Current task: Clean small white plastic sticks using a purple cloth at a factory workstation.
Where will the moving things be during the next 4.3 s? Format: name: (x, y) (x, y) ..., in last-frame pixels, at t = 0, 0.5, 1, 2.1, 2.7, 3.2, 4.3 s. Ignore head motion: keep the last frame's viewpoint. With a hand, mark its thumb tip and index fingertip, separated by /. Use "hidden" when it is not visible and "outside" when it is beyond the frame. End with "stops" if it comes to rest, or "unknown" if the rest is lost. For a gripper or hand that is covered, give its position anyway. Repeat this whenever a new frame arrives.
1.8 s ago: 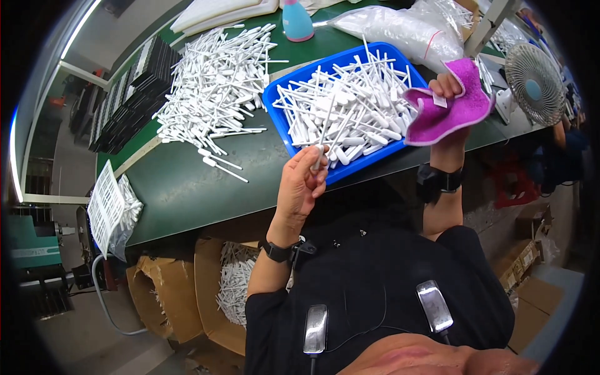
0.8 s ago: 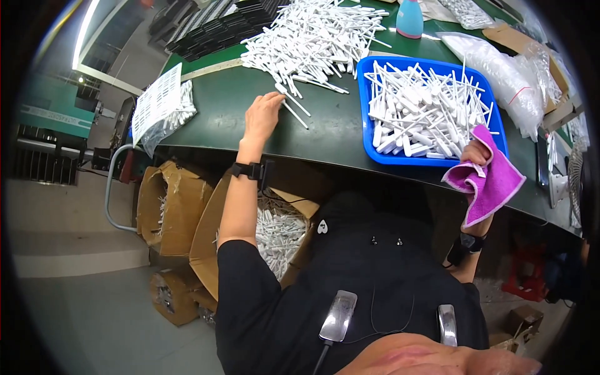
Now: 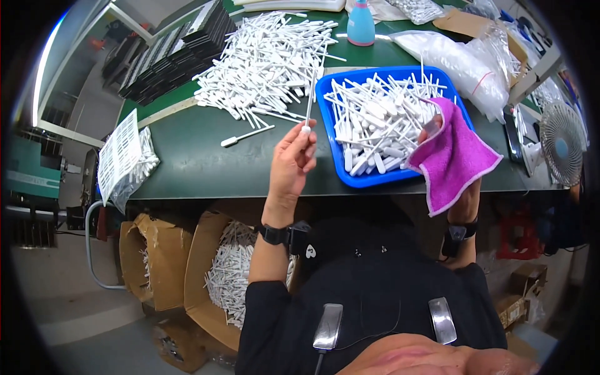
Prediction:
purple cloth: (453, 157) (448, 120) (429, 93) (358, 149) (366, 149) (459, 135) (416, 119)
white plastic stick: (309, 107) (332, 79) hidden hidden (325, 106) hidden hidden
white plastic stick: (246, 136) (246, 136) (246, 136) (246, 136) (246, 136) (246, 136) (280, 104)
left hand: (305, 133)/(313, 123) (331, 106)/(337, 100) (393, 136)/(399, 139) (348, 104)/(348, 99) (304, 94)/(312, 96) (352, 117)/(355, 113) (275, 124)/(285, 120)
right hand: (477, 150)/(443, 118) (466, 127)/(451, 114) (437, 93)/(416, 90) (358, 126)/(345, 131) (364, 134)/(349, 126) (474, 123)/(470, 114) (428, 93)/(408, 89)

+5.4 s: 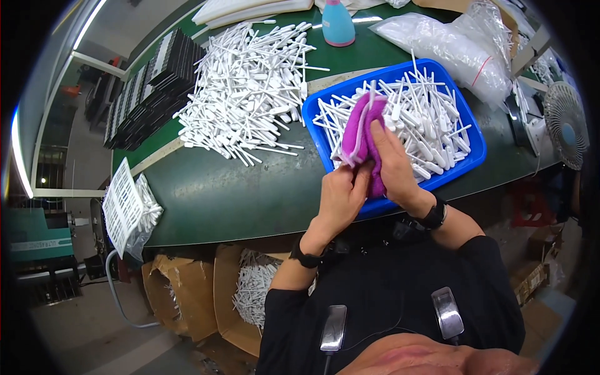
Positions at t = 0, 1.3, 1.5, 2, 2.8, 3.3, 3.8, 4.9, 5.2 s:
purple cloth: (362, 136) (411, 173) (459, 134) (494, 128) (480, 137) (469, 136) (453, 137) (402, 133) (380, 124)
white plastic stick: hidden hidden hidden hidden (262, 152) (272, 151) (275, 154) hidden hidden
left hand: (369, 165)/(364, 174) (339, 140)/(351, 144) (334, 140)/(346, 139) (252, 156)/(250, 151) (244, 147)/(245, 142) (271, 165)/(273, 158) (278, 173)/(283, 159) (392, 174)/(393, 187) (383, 161)/(372, 162)
right hand: (379, 116)/(358, 124) (407, 182)/(399, 174) (453, 131)/(452, 120) (505, 116)/(493, 112) (487, 116)/(482, 113) (475, 109)/(469, 108) (462, 108)/(451, 103) (423, 118)/(400, 113) (393, 109)/(373, 103)

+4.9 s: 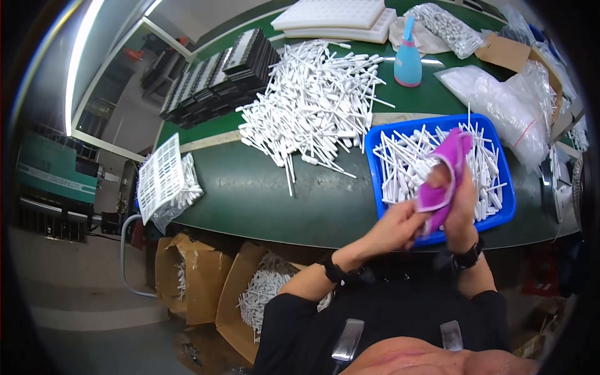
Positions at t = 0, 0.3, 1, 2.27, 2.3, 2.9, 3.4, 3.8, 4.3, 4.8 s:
purple cloth: (444, 178) (427, 167) (398, 218) (506, 174) (504, 175) (474, 177) (465, 183) (444, 172) (412, 177) (398, 214)
white plastic stick: (328, 166) (328, 166) hidden (326, 168) (327, 164) (332, 163) (342, 170) (387, 187) hidden hidden
left hand: (428, 214)/(426, 226) (423, 200)/(413, 200) (356, 164)/(368, 167) (309, 164)/(310, 161) (309, 164)/(310, 159) (327, 181)/(336, 174) (337, 184)/(344, 175) (382, 191)/(385, 180) (415, 201)/(419, 207) (378, 176)/(389, 182)
right hand: (464, 168)/(447, 161) (440, 156)/(424, 147) (399, 202)/(387, 206) (514, 169)/(509, 160) (511, 172)/(507, 163) (487, 160)/(476, 160) (481, 164)/(464, 154) (466, 157)/(446, 145) (432, 162)/(412, 161) (402, 206)/(392, 207)

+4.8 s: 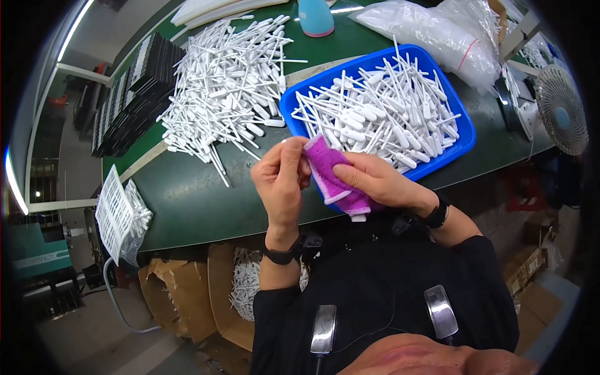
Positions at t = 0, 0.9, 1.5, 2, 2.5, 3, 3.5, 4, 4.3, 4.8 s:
purple cloth: (336, 178) (433, 84) (462, 96) (414, 108) (385, 113) (368, 113) (334, 170) (339, 161) (347, 166) (435, 87)
white plastic stick: hidden hidden (245, 148) (279, 132) (289, 119) (356, 155) (331, 157) (301, 160) (302, 146) hidden
left hand: (297, 143)/(313, 146) (203, 157)/(199, 152) (242, 166)/(245, 162) (275, 162)/(284, 153) (288, 154)/(297, 144) (362, 177)/(365, 176) (307, 130)/(313, 127) (258, 146)/(273, 142) (271, 137)/(288, 133) (223, 163)/(223, 154)
right hand: (337, 169)/(328, 171) (433, 86)/(436, 79) (479, 89)/(467, 77) (431, 91)/(406, 87) (413, 100)/(387, 92) (380, 95)/(355, 99) (337, 149)/(319, 149) (345, 165)/(333, 155) (353, 176)/(346, 164) (440, 91)/(438, 80)

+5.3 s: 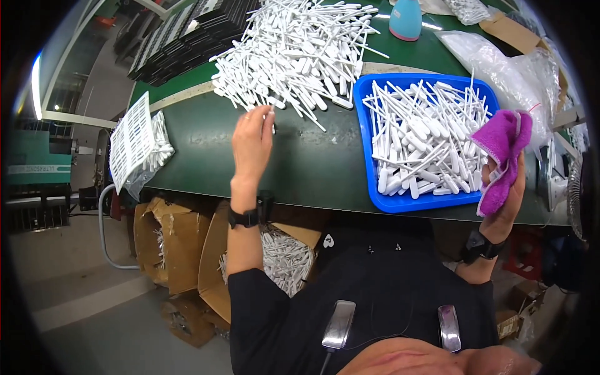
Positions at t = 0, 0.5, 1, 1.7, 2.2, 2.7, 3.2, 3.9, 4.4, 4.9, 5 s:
purple cloth: (502, 155) (478, 154) (451, 149) (420, 144) (393, 179) (443, 164) (520, 145) (492, 152) (476, 155) (469, 151) (469, 149)
white plastic stick: (272, 117) (342, 118) (391, 119) (378, 129) (366, 139) (390, 146) hidden hidden hidden hidden hidden
white plastic stick: hidden hidden hidden hidden hidden hidden hidden (298, 124) (317, 120) (334, 121) (333, 120)
left hand: (272, 118)/(272, 111) (341, 128)/(351, 123) (387, 149)/(394, 145) (418, 176)/(409, 186) (349, 116)/(363, 126) (362, 125)/(376, 131) (296, 120)/(297, 111) (297, 130)/(300, 126) (309, 136)/(316, 127) (332, 138)/(338, 125) (331, 136)/(336, 124)
right hand: (519, 150)/(505, 131) (497, 149)/(477, 133) (475, 141)/(454, 126) (446, 134)/(424, 128) (400, 176)/(382, 174) (445, 183)/(436, 163) (515, 146)/(520, 134) (509, 152)/(499, 132) (494, 153)/(481, 135) (490, 143)/(472, 135) (490, 142)/(472, 132)

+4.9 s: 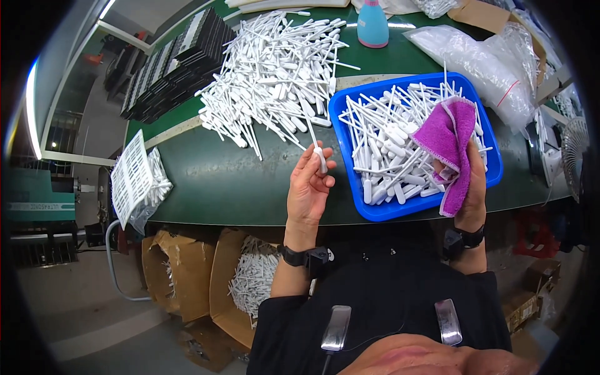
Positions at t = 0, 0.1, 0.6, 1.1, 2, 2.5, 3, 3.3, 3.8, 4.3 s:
purple cloth: (449, 147) (448, 145) (402, 157) (403, 159) (431, 154) (484, 126) (503, 141) (468, 148) (462, 148) (450, 150)
white plastic stick: (314, 141) (313, 140) hidden hidden (388, 158) hidden hidden hidden hidden hidden
white plastic stick: hidden hidden hidden hidden hidden hidden hidden (272, 164) (269, 146) (299, 143)
white plastic stick: hidden hidden hidden hidden hidden hidden (274, 156) (289, 150) stops
left hand: (314, 157)/(319, 143) (313, 156)/(317, 143) (395, 173)/(400, 169) (388, 177)/(385, 183) (353, 145)/(370, 151) (263, 144)/(260, 144) (279, 152)/(274, 153) (251, 151)/(251, 147) (271, 171)/(273, 164) (296, 151)/(310, 148)
right hand: (469, 135)/(449, 130) (469, 134)/(449, 128) (433, 136)/(411, 130) (422, 132)/(402, 128) (441, 166)/(436, 151) (489, 131)/(490, 124) (516, 139)/(509, 131) (488, 145)/(472, 135) (481, 137)/(465, 128) (470, 134)/(450, 122)

